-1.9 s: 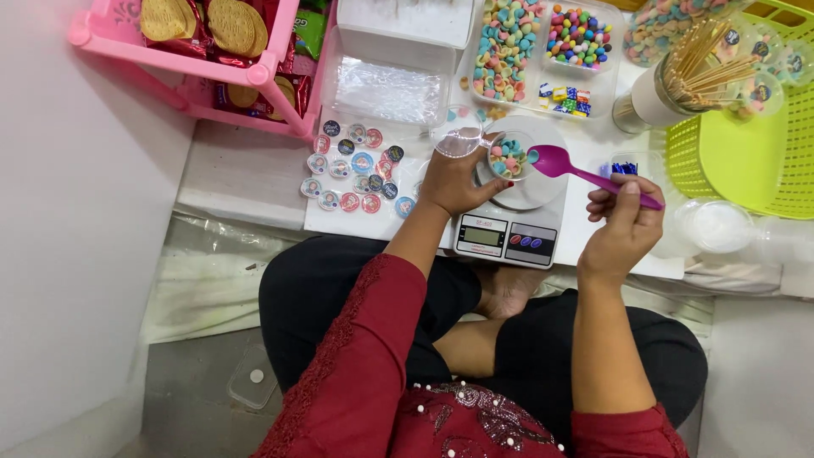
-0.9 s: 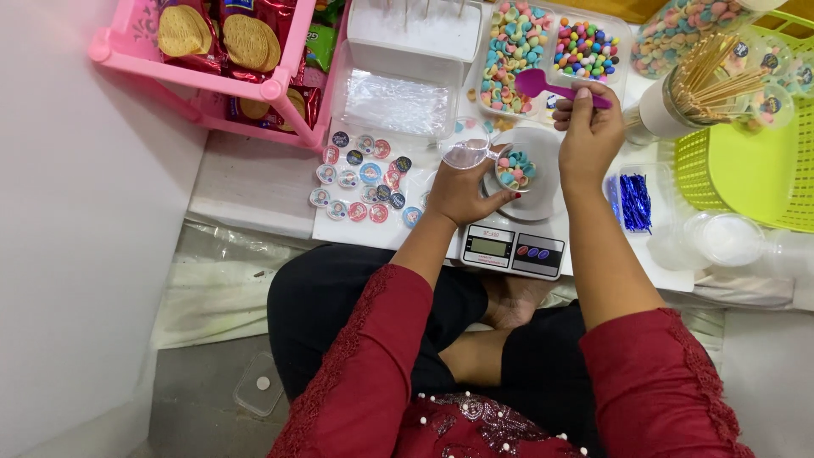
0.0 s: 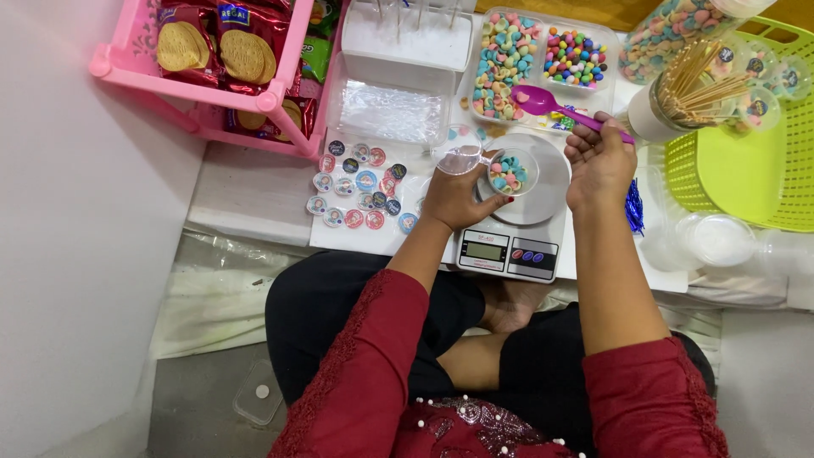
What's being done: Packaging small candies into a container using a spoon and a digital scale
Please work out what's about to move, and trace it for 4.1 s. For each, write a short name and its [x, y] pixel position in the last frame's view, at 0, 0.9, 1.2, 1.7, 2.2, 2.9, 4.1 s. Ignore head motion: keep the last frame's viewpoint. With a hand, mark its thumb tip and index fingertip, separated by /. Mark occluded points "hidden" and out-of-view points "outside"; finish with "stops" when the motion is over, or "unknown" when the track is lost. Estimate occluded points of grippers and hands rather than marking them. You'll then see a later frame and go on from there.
purple plastic spoon: [568, 113] [590, 195] [590, 193] [570, 129] [541, 100] [551, 112] [565, 169]
right hand: [611, 123]/[601, 116] [633, 199]/[619, 194] [632, 202]/[617, 197] [600, 132]/[590, 127] [553, 100]/[543, 99] [588, 120]/[576, 113] [604, 164]/[589, 165]

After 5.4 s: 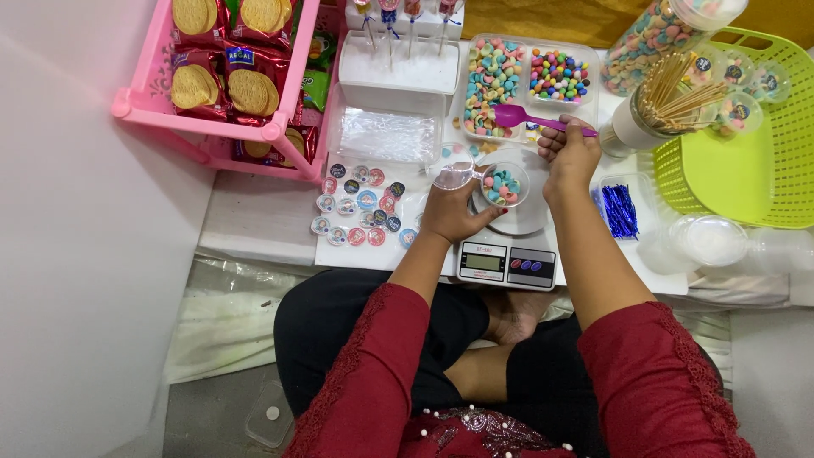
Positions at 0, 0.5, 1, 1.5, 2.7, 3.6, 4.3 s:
purple plastic spoon: [541, 122] [541, 131] [574, 155] [560, 174] [537, 114] [553, 118] [543, 126]
right hand: [574, 122]/[566, 118] [575, 139]/[567, 132] [619, 155]/[606, 151] [598, 166]/[582, 169] [561, 109]/[550, 108] [582, 116]/[572, 113] [577, 124]/[567, 122]

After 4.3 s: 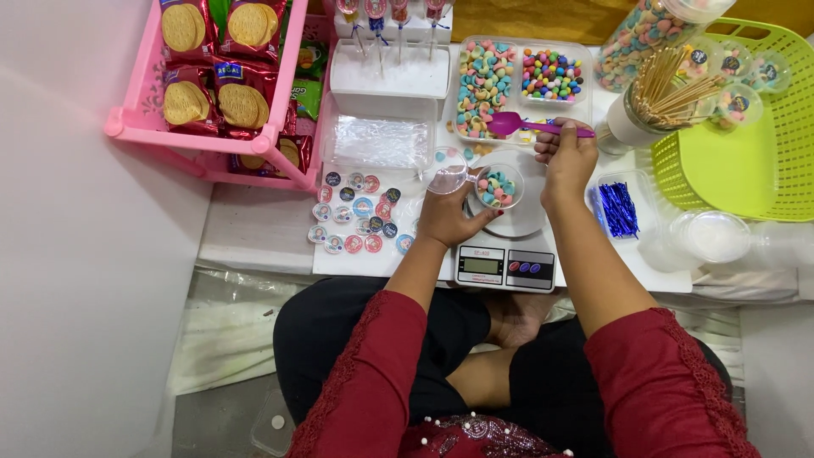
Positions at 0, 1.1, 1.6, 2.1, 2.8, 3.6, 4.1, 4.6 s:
purple plastic spoon: [537, 127] [536, 129] [560, 140] [541, 184] [537, 185] [531, 117] [539, 131] [575, 144]
right hand: [571, 124]/[561, 122] [566, 127]/[558, 125] [603, 140]/[591, 136] [555, 184]/[545, 188] [555, 188]/[542, 190] [560, 115]/[550, 113] [574, 132]/[567, 128] [620, 138]/[610, 138]

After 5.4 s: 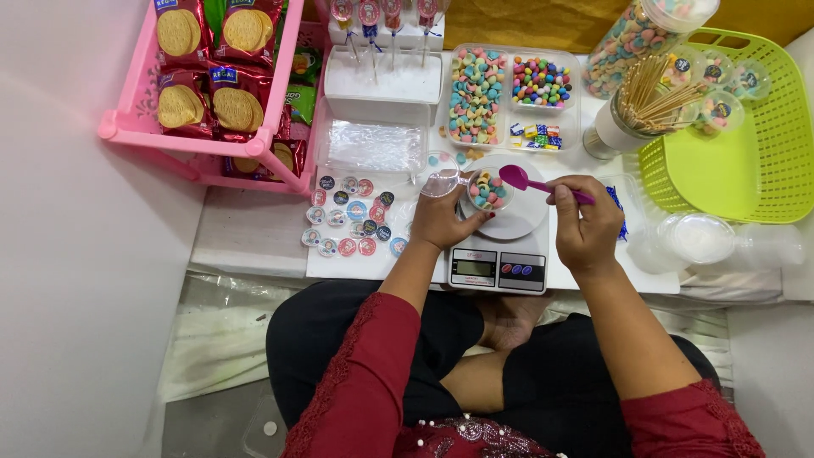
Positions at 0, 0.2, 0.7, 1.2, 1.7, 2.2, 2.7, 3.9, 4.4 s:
purple plastic spoon: [542, 187] [541, 187] [551, 148] [517, 122] [540, 138] [562, 183] [539, 183] [523, 125] [509, 124]
right hand: [566, 182]/[550, 188] [563, 182]/[548, 188] [583, 146]/[568, 146] [544, 118]/[535, 118] [577, 140]/[568, 136] [594, 168]/[580, 173] [568, 168]/[551, 176] [559, 128]/[551, 124] [531, 120]/[523, 120]

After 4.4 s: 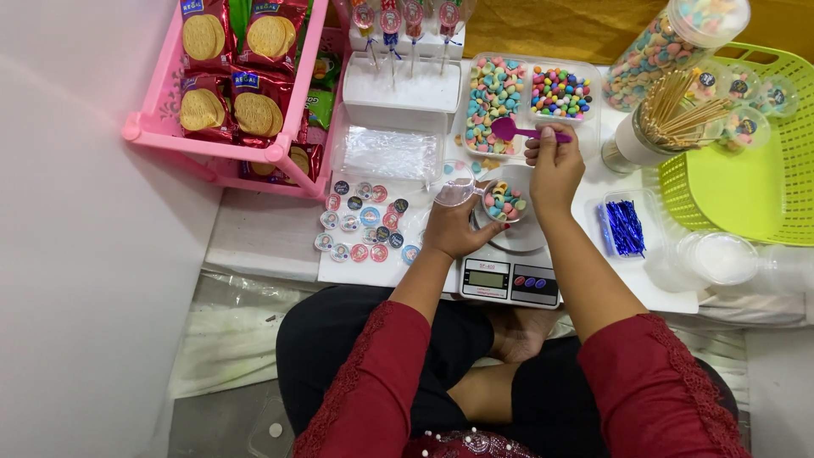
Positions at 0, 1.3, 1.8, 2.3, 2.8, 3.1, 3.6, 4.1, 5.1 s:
purple plastic spoon: [528, 132] [560, 145] [553, 187] [540, 195] [564, 150] [537, 152] [528, 154] stops
left hand: [507, 226]/[494, 181] [506, 222]/[494, 179] [507, 222]/[495, 178] [506, 223]/[494, 181] [509, 227]/[492, 170] [510, 232]/[494, 170] [507, 233]/[493, 173] [488, 216]/[486, 218] [492, 229]/[494, 173]
right hand: [551, 130]/[543, 129] [601, 148]/[589, 144] [583, 177]/[570, 182] [558, 194]/[546, 198] [591, 156]/[581, 148] [558, 166]/[576, 145] [560, 203]/[564, 188] [471, 214]/[482, 180] [508, 213]/[522, 180]

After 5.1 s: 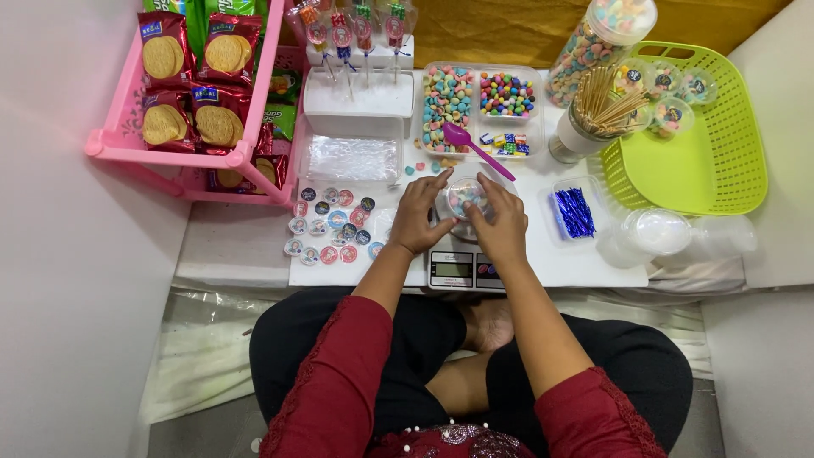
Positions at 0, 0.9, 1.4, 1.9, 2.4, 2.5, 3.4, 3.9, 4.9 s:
small clear candy cup with hinged lid: [464, 201] [470, 200] [471, 199] [471, 198] [472, 198] [473, 198] [477, 199] [477, 203] [485, 203]
left hand: [454, 222]/[450, 169] [462, 198]/[466, 173] [460, 199]/[464, 176] [461, 198]/[466, 171] [463, 199]/[468, 175] [463, 199]/[468, 175] [466, 196]/[473, 175] [466, 195]/[476, 177] [489, 213]/[475, 177]
right hand: [467, 206]/[478, 175] [482, 199]/[482, 187] [484, 190]/[481, 187] [432, 251]/[432, 249] [422, 263]/[427, 262] [426, 263]/[430, 264] [425, 267]/[433, 264] [501, 200]/[507, 187] [497, 193]/[493, 189]

